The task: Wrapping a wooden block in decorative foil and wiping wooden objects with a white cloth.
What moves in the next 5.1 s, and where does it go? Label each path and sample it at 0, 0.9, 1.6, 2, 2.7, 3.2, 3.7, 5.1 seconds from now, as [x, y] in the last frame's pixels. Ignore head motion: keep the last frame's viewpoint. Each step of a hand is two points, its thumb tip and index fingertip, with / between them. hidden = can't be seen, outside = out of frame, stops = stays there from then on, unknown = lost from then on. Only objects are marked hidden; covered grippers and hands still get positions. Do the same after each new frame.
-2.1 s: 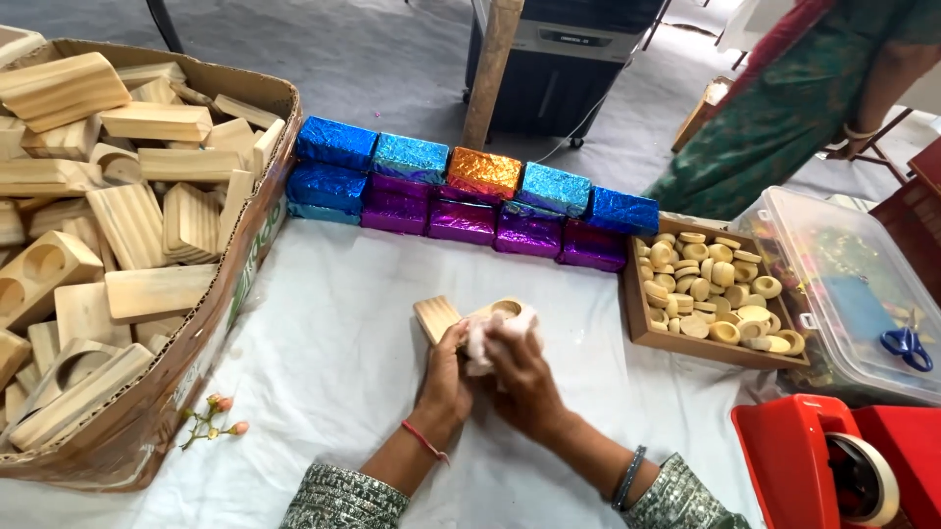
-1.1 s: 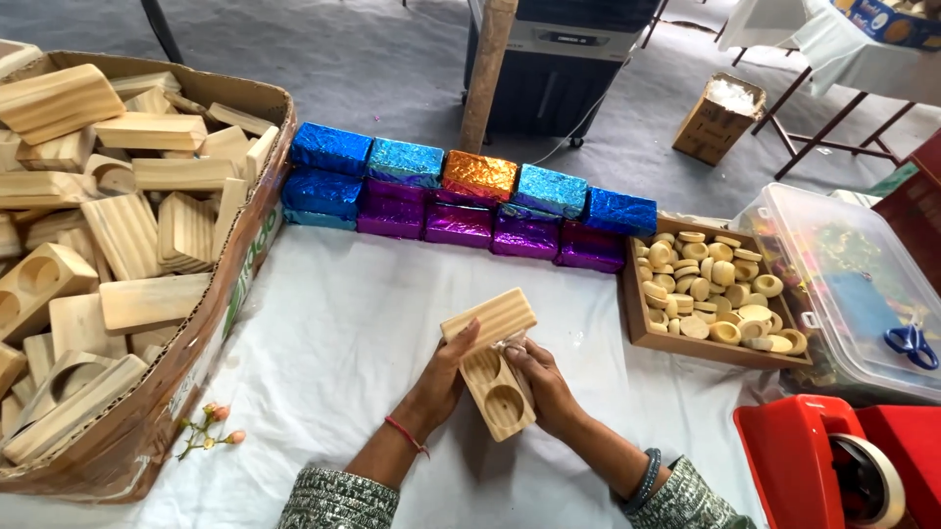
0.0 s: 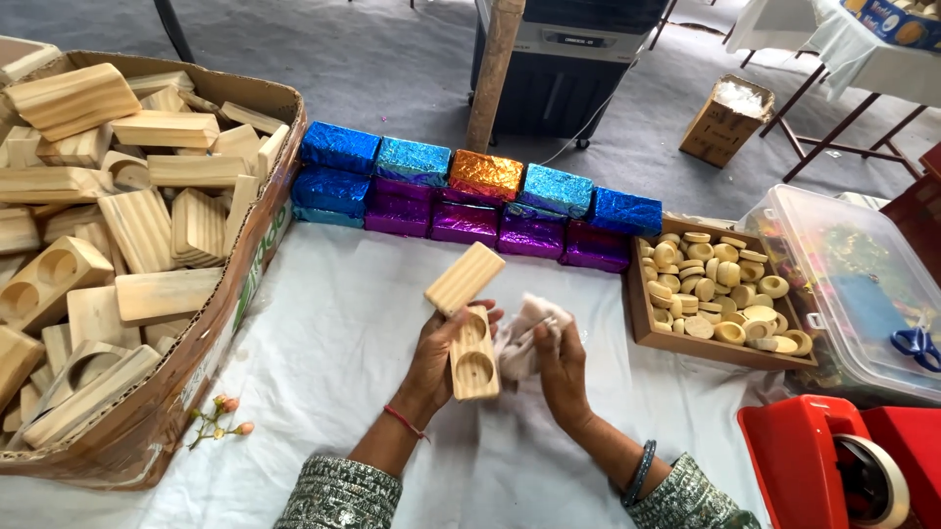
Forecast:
wooden two-hole box with swivel lid: [470, 332] [481, 401] [497, 382] [478, 360] [482, 356] [479, 359] [473, 344] [490, 368]
white cloth: [526, 329] [515, 309] [521, 324] [535, 324] [524, 323] [516, 323] [525, 335] [518, 405]
left hand: [463, 310]/[477, 296] [496, 365]/[504, 355] [499, 369]/[505, 354] [475, 324]/[491, 322] [500, 335]/[485, 297] [468, 321]/[472, 303] [460, 312]/[460, 296] [485, 324]/[501, 302]
right hand: [534, 333]/[531, 318] [513, 341]/[505, 321] [531, 319]/[533, 325] [533, 315]/[539, 309] [499, 372]/[486, 358] [519, 336]/[521, 316] [521, 330]/[528, 302] [519, 357]/[498, 338]

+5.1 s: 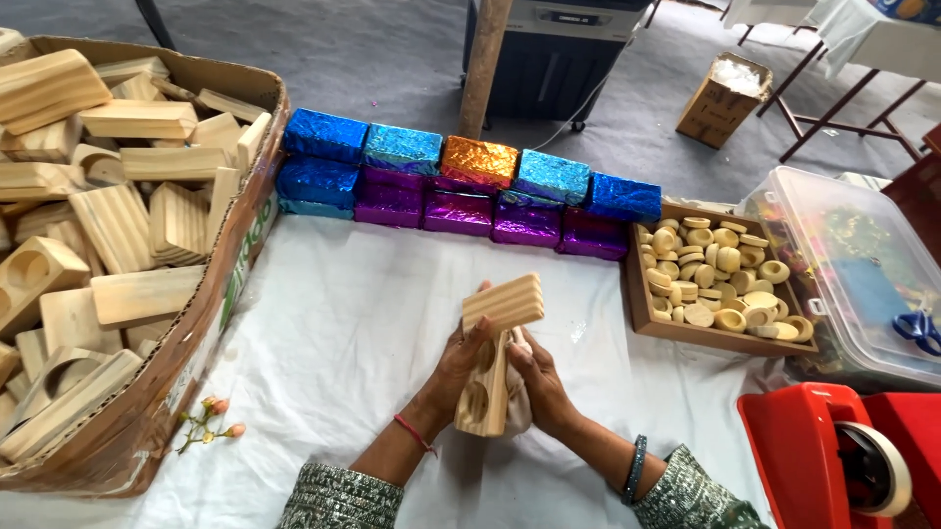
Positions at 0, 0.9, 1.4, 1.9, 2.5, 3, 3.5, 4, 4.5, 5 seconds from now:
wooden two-hole box with swivel lid: [487, 360] [450, 322] [488, 306] [465, 293] [490, 300] [494, 305] [487, 303] [477, 311] [487, 314] [466, 305]
white cloth: [516, 397] [508, 336] [541, 276] [492, 328] [516, 313] [513, 329] [519, 316] [515, 325] [533, 298] [492, 344]
left hand: [481, 316]/[497, 293] [394, 292]/[431, 284] [471, 313]/[477, 298] [464, 315]/[456, 287] [489, 329]/[481, 290] [491, 330]/[490, 301] [485, 319]/[482, 295] [457, 308]/[472, 293] [464, 311]/[479, 299] [444, 309]/[456, 294]
right hand: [516, 348]/[495, 329] [489, 357]/[502, 316] [524, 314]/[544, 277] [510, 357]/[501, 333] [521, 335]/[517, 306] [518, 333]/[514, 316] [503, 359]/[496, 329] [531, 334]/[518, 321] [529, 311]/[532, 293] [500, 368]/[500, 351]

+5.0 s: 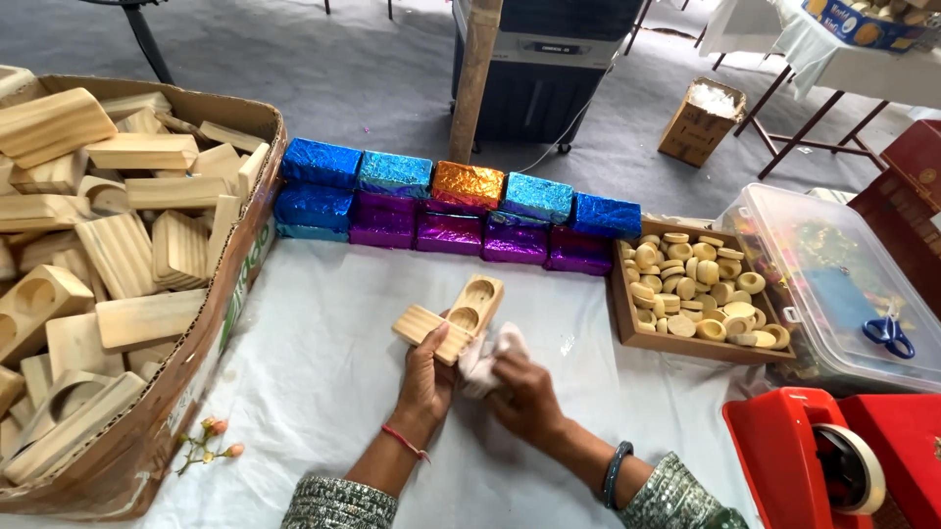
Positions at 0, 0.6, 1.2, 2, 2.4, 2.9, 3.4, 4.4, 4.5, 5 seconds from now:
wooden two-hole box with swivel lid: [462, 319] [476, 333] [455, 320] [473, 327] [485, 370] [505, 403] [488, 418] [475, 368] [481, 373] [489, 368]
white cloth: [487, 357] [538, 322] [522, 347] [504, 335] [540, 332] [530, 313] [511, 346] [542, 334] [548, 331] [534, 342]
left hand: [440, 323]/[451, 309] [450, 325]/[468, 319] [431, 307]/[442, 292] [461, 318]/[488, 325] [463, 320]/[499, 340] [512, 364]/[519, 363] [499, 404]/[507, 389] [462, 324]/[489, 336] [465, 326]/[495, 338] [477, 333]/[486, 324]
right hand: [495, 381]/[495, 364] [540, 312]/[518, 301] [515, 338]/[514, 335] [488, 394]/[485, 363] [538, 347]/[534, 324] [523, 334]/[520, 314] [506, 378]/[486, 358] [539, 325]/[533, 313] [527, 335]/[526, 315] [510, 358]/[506, 336]

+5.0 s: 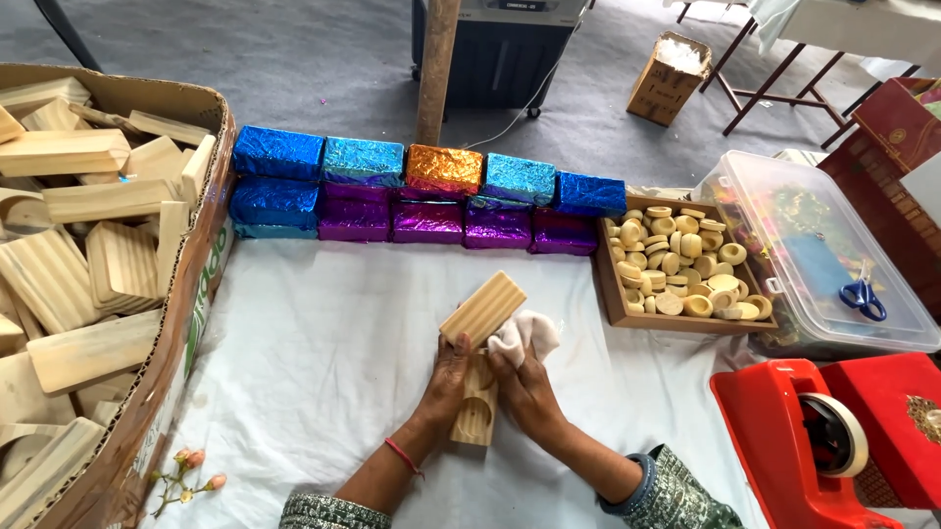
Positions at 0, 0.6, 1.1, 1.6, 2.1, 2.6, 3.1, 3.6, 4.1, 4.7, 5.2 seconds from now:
wooden two-hole box with swivel lid: [478, 367] [472, 378] [441, 357] [438, 332] [470, 376] [483, 399] [429, 347] [451, 327] [461, 320] [445, 322] [451, 319]
white cloth: [522, 336] [514, 322] [505, 336] [469, 372] [497, 358] [483, 360] [466, 364] [513, 340] [522, 321] [485, 327] [513, 323]
left hand: [463, 335]/[470, 319] [463, 335]/[486, 394] [420, 315]/[471, 324] [411, 319]/[447, 317] [449, 326]/[480, 301] [473, 345]/[473, 301] [377, 310]/[390, 286] [397, 307]/[416, 298] [461, 330]/[450, 316] [457, 330]/[452, 314] [448, 331]/[440, 307]
right hand: [499, 356]/[493, 332] [515, 347]/[513, 315] [502, 362]/[495, 347] [465, 417]/[455, 386] [509, 354]/[487, 345] [496, 354]/[482, 345] [448, 416]/[456, 348] [506, 358]/[508, 315] [519, 322]/[522, 299] [493, 366]/[479, 341] [514, 334]/[520, 301]

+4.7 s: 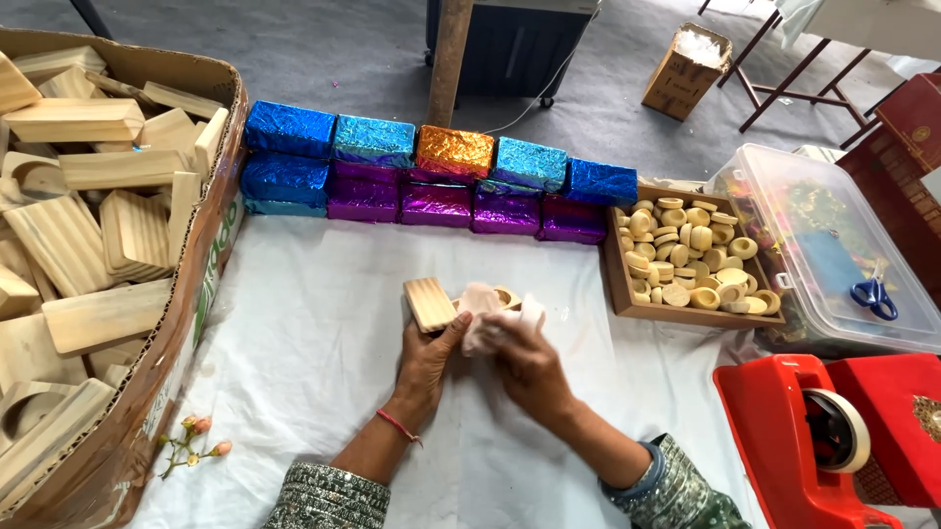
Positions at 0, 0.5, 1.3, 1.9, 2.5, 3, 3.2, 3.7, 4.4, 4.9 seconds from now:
wooden two-hole box with swivel lid: [453, 309] [459, 307] [491, 311] [492, 312] [478, 314] [490, 308] [496, 315] [477, 308] [489, 316] [466, 313]
white cloth: [493, 316] [521, 313] [527, 305] [519, 316] [518, 311] [506, 352] [495, 372] [510, 331] [501, 356] [510, 354]
left hand: [465, 317]/[460, 301] [456, 318]/[449, 294] [491, 342]/[490, 304] [489, 333]/[489, 303] [472, 320]/[485, 299] [477, 325]/[491, 297] [478, 327]/[495, 303] [452, 310]/[478, 302] [467, 317]/[484, 317] [437, 305]/[460, 306]
right hand: [499, 355]/[486, 329] [522, 324]/[528, 292] [512, 339]/[518, 319] [517, 346]/[513, 321] [487, 364]/[488, 326] [512, 339]/[491, 319] [504, 365]/[492, 328] [517, 342]/[519, 307] [503, 376]/[492, 343] [527, 344]/[520, 322]

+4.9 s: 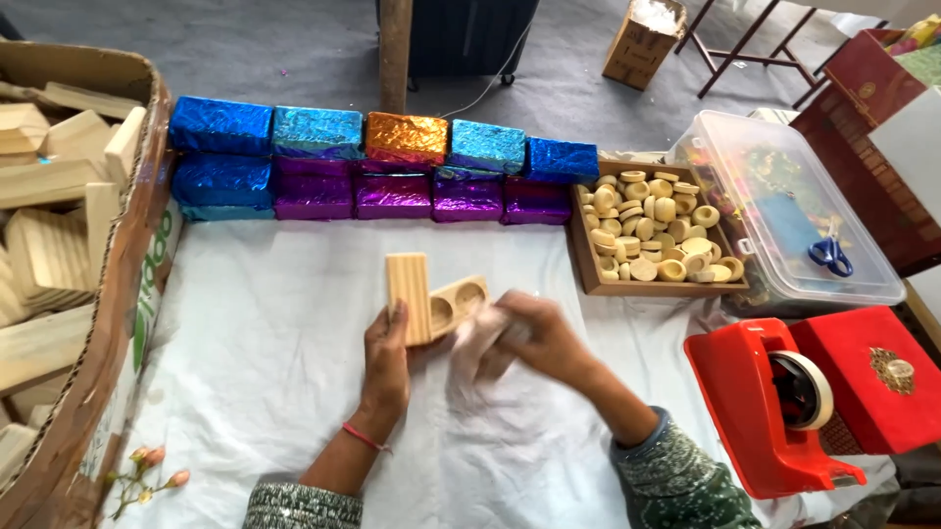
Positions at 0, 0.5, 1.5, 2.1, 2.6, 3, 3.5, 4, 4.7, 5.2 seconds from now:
wooden two-hole box with swivel lid: [432, 309] [428, 308] [420, 315] [416, 314] [430, 313] [431, 318] [414, 314] [425, 315] [406, 309] [404, 310]
white cloth: [479, 347] [482, 296] [492, 309] [494, 312] [531, 289] [504, 315] [445, 298] [469, 294] [437, 311] [437, 314]
left hand: [401, 303]/[425, 302] [405, 305]/[427, 303] [380, 294]/[404, 289] [382, 307]/[347, 277] [397, 306]/[369, 277] [399, 311]/[377, 279] [397, 309]/[382, 277] [398, 307]/[381, 275] [391, 309]/[374, 277] [389, 309]/[374, 280]
right hand: [497, 335]/[488, 313] [476, 344]/[460, 306] [469, 373]/[473, 304] [480, 359]/[478, 318] [521, 308]/[520, 287] [501, 340]/[502, 310] [444, 330]/[431, 304] [470, 320]/[465, 301] [438, 348]/[434, 325] [446, 353]/[435, 322]

